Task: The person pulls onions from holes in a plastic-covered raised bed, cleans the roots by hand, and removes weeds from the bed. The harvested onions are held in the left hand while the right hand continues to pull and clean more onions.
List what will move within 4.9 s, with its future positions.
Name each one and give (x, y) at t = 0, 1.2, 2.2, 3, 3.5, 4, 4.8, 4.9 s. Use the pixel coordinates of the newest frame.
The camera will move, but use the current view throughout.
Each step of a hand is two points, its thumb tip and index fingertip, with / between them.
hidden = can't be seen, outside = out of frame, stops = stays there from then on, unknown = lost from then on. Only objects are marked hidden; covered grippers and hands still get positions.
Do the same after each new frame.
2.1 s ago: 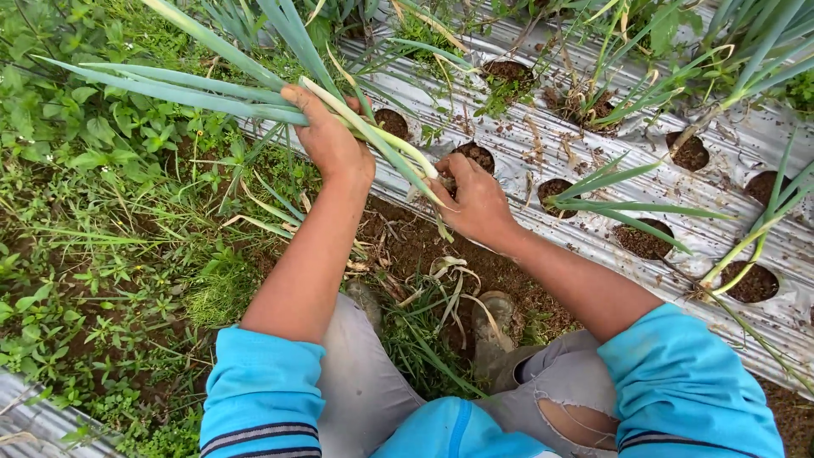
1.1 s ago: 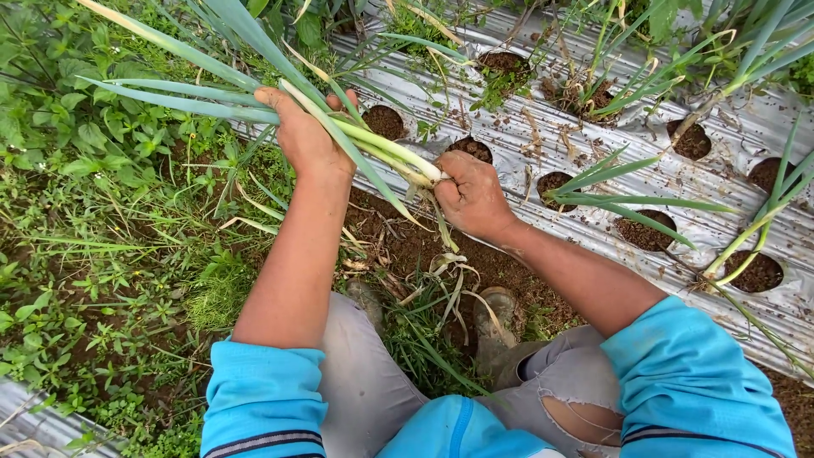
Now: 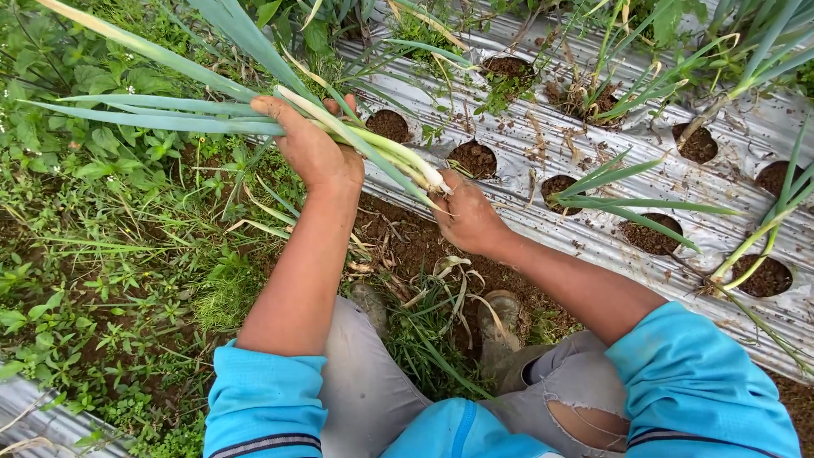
bunch of green onions: (303, 118) (317, 117) (286, 128) (412, 137) (393, 144) (425, 163) (435, 162) (436, 162)
left hand: (254, 103)/(293, 105) (276, 88)/(314, 108) (264, 107)/(280, 66) (434, 141)/(443, 107) (410, 139)/(418, 114) (449, 160)/(443, 140) (466, 150)/(454, 140) (468, 152)/(450, 135)
right hand: (438, 206)/(435, 178) (436, 243)/(445, 245) (436, 265)/(428, 233) (434, 189)/(434, 189) (499, 170)/(491, 181) (455, 170)/(461, 162) (452, 180)/(458, 186) (459, 174)/(465, 187)

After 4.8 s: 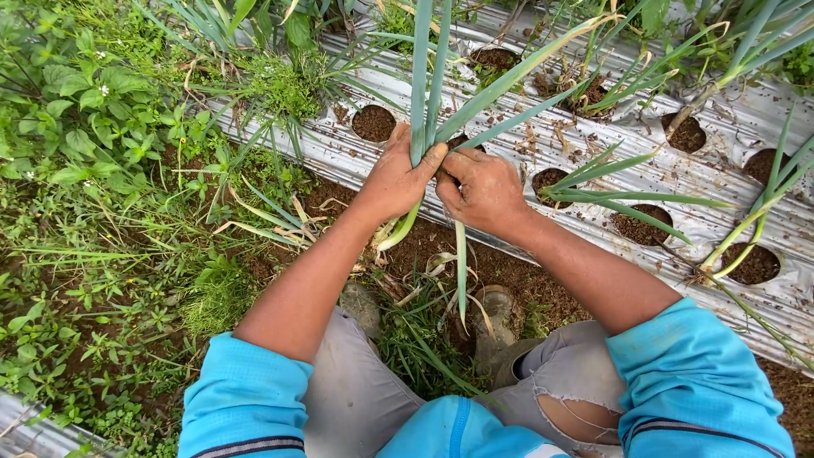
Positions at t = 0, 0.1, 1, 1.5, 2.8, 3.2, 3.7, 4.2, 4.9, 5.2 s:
bunch of green onions: (422, 155) (423, 155) (425, 152) (416, 171) (446, 44) outside (778, 182) (757, 180) stops
left hand: (453, 142)/(441, 132) (455, 144)/(437, 127) (445, 151)/(436, 120) (428, 194)/(424, 174) outside outside outside (710, 419)/(713, 385) (487, 249)/(481, 213) (458, 222)/(445, 194)
right hand: (440, 173)/(446, 179) (446, 167)/(453, 180) (459, 163)/(465, 176) (494, 131)/(505, 143) (516, 204)/(564, 120) (805, 294)/outside (709, 251)/(752, 260) (636, 252)/(679, 230) (569, 313)/(575, 293) (530, 270)/(499, 220)

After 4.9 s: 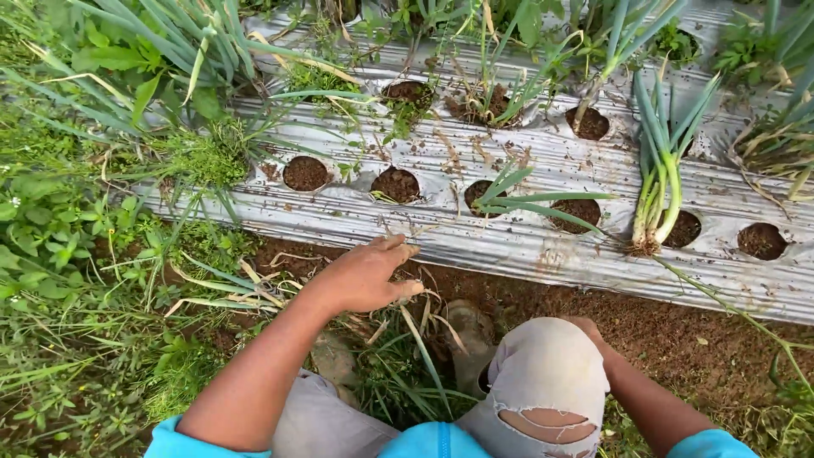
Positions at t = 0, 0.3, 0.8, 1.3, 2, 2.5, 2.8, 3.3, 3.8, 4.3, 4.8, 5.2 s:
single thin green onion: (333, 94) (333, 94) (333, 94) (333, 94) (333, 94) (333, 94) (333, 94) (333, 94) (333, 94) (333, 94) (349, 106) (368, 43)
small leafy weed clump: (406, 114) (406, 114) (406, 114) (425, 99) (432, 74) (433, 85) (430, 59) (393, 102) (455, 46) (387, 101) (388, 105) (394, 77)
left hand: (418, 285)/(411, 248) (393, 260)/(379, 233) (355, 223)/(333, 198) (364, 230)/(343, 192) (366, 232)/(344, 190) (368, 235)/(346, 189) (374, 237)/(349, 187) stops
right hand: (531, 315)/(533, 293) (477, 287)/(438, 245) (396, 147)/(407, 92) (422, 99)/(419, 119) (424, 96)/(435, 80) (433, 91)/(428, 100) (419, 53)/(421, 74) (405, 114)/(406, 102) (450, 47)/(471, 55) (394, 116)/(393, 96) (397, 116)/(398, 105) (406, 95)/(411, 100)

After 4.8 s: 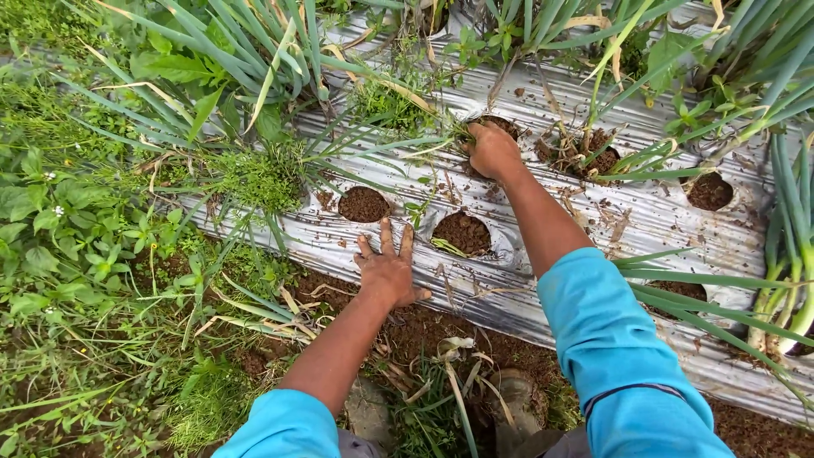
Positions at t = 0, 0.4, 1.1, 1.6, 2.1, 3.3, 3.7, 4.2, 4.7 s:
single thin green onion: (420, 141) (459, 78) (381, 183) (140, 328) (226, 334) (319, 322) (304, 326) (239, 303) (384, 329)
small leafy weed clump: (458, 134) (472, 107) (404, 167) (437, 377) hidden hidden hidden hidden hidden
dry pale onion leaf: hidden (455, 96) (382, 151) (152, 229) (240, 232) (338, 238) (306, 231) (226, 230) (362, 230)
left hand: (429, 297)/(407, 229) (428, 295)/(408, 230) (390, 224)/(364, 193) (213, 265)/(233, 276) (293, 257)/(302, 257) (391, 253)/(393, 246) (363, 239)/(380, 242) (298, 227)/(312, 229) (398, 256)/(404, 260)
right hand: (466, 148)/(469, 134) (483, 128)/(486, 133) (429, 221)/(436, 203) (466, 415)/(438, 375) (501, 350)/(470, 315) (473, 302)/(470, 300) (477, 293)/(468, 295) (466, 398)/(470, 353) (453, 322)/(450, 301)

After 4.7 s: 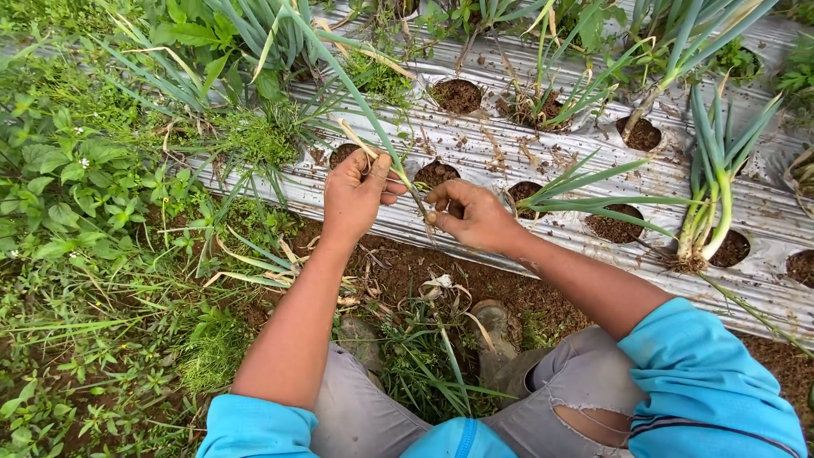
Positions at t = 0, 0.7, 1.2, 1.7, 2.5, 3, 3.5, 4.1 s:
single thin green onion: (375, 127) (405, 132) (399, 112) (433, 118) (356, 156) (419, 162) (810, 81) (720, 176)
dry pale onion leaf: (356, 137) (415, 188) (387, 165) (386, 158) (329, 137) (189, 154) hidden hidden
left hand: (385, 157)/(390, 164) (408, 172)/(407, 164) (398, 141)/(398, 138) (411, 151)/(420, 158) (315, 111)/(318, 104) (191, 143)/(195, 144) (369, 212)/(360, 180) (372, 218)/(362, 190)
right hand: (432, 219)/(429, 204) (440, 204)/(437, 207) (438, 201)/(434, 202) (429, 217)/(431, 187) (427, 258)/(441, 260) (470, 227)/(480, 228) (703, 224)/(744, 196) (675, 233)/(705, 239)

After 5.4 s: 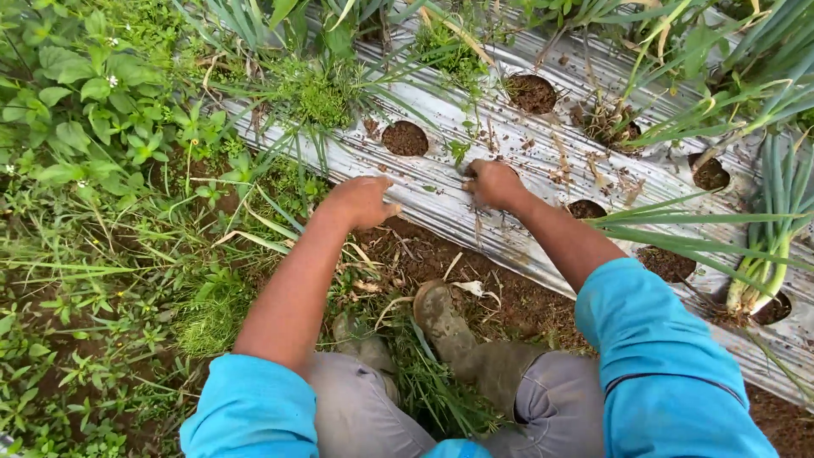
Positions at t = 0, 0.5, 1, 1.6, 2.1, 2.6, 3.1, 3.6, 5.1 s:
short yellow-green stem piece: hidden (490, 185) (403, 234) hidden hidden hidden hidden hidden hidden
bushy feathery weed clump: (448, 51) (448, 51) (448, 51) (448, 51) (423, 28) (417, 39) outside (419, 45) (290, 356)
left hand: (391, 207)/(386, 187) (408, 194)/(409, 170) (365, 164)/(364, 149) (376, 149)/(351, 129) (372, 143)/(349, 132) (375, 146)/(352, 129) (377, 149)/(355, 130) (377, 147)/(357, 127) (207, 204)/(190, 189)
right hand: (463, 197)/(469, 184) (500, 179)/(501, 179) (440, 236)/(416, 218) (442, 86)/(487, 71) (438, 78)/(432, 45) (438, 71)/(430, 49) outside/(481, 4) (411, 78)/(437, 50) (359, 322)/(337, 300)

